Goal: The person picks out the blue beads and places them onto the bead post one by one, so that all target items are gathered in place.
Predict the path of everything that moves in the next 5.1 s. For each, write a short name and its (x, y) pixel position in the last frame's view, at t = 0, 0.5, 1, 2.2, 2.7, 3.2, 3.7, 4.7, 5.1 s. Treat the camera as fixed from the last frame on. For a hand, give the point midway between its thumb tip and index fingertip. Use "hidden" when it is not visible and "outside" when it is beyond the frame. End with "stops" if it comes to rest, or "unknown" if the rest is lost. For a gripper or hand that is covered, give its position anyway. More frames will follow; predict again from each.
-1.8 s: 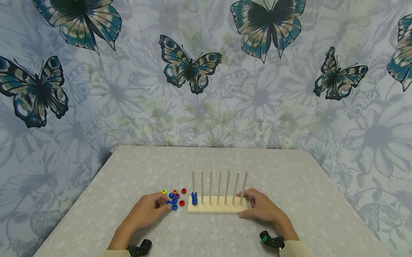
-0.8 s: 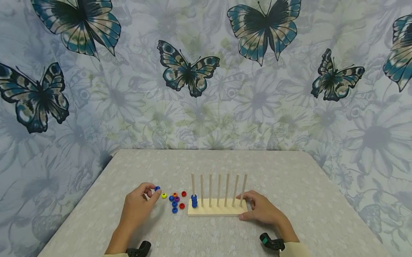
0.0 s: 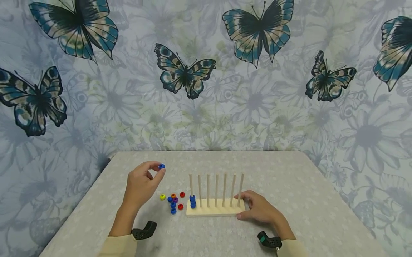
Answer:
blue bead: (162, 166) (169, 159) (176, 160) (189, 170) (189, 171) (190, 172) (190, 174) (192, 195) (192, 195)
left hand: (158, 168) (165, 160) (172, 160) (183, 172) (184, 173) stops

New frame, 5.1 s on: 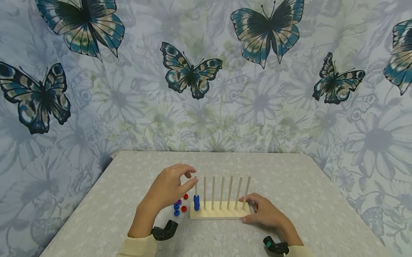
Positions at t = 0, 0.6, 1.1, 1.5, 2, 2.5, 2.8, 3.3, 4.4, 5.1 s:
left hand: (192, 177) (180, 174) (168, 185) (171, 195) (174, 202) (175, 206) (175, 210) (174, 212) stops

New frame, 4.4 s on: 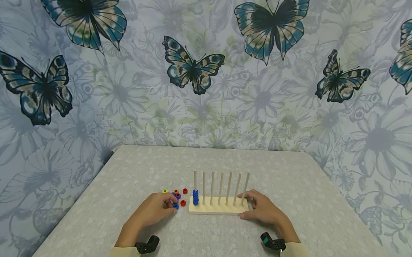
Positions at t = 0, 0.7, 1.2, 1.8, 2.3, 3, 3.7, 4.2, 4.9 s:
blue bead: (176, 208) (176, 207) (175, 207) (176, 208) (175, 207) (176, 205) (176, 199) (175, 193) (176, 180)
left hand: (172, 207) (172, 208) (172, 208) (172, 209) (171, 210) (173, 207) (172, 200) (171, 194) (172, 182)

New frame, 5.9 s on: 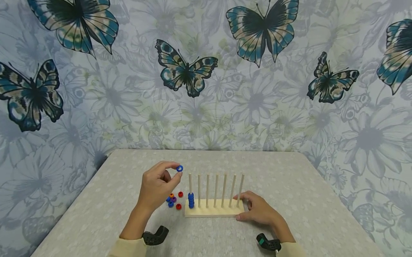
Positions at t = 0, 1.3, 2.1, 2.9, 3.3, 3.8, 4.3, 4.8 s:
blue bead: (180, 168) (190, 172) (190, 174) (190, 176) (190, 192) stops
left hand: (176, 171) (185, 173) (186, 176) (186, 177) (185, 175) (183, 175) (175, 180) (163, 182)

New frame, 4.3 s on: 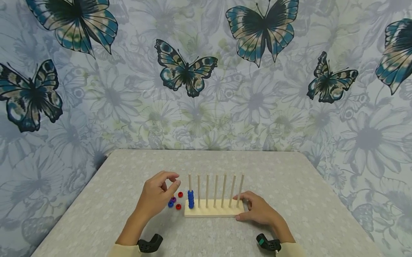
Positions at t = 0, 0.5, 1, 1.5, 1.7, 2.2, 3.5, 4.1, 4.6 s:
left hand: (175, 180) (163, 182) (164, 188) (165, 194) (165, 195) (167, 199) (168, 203) stops

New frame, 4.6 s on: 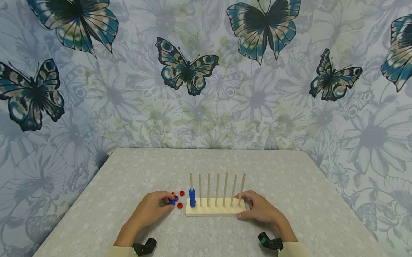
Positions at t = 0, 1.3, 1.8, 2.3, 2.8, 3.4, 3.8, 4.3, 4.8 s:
blue bead: (172, 202) (171, 203) (172, 203) (172, 200) (173, 195) (171, 185) (173, 178) (178, 171) (183, 167)
left hand: (170, 203) (169, 205) (168, 204) (169, 200) (170, 196) (167, 186) (169, 180) (175, 173) (180, 169)

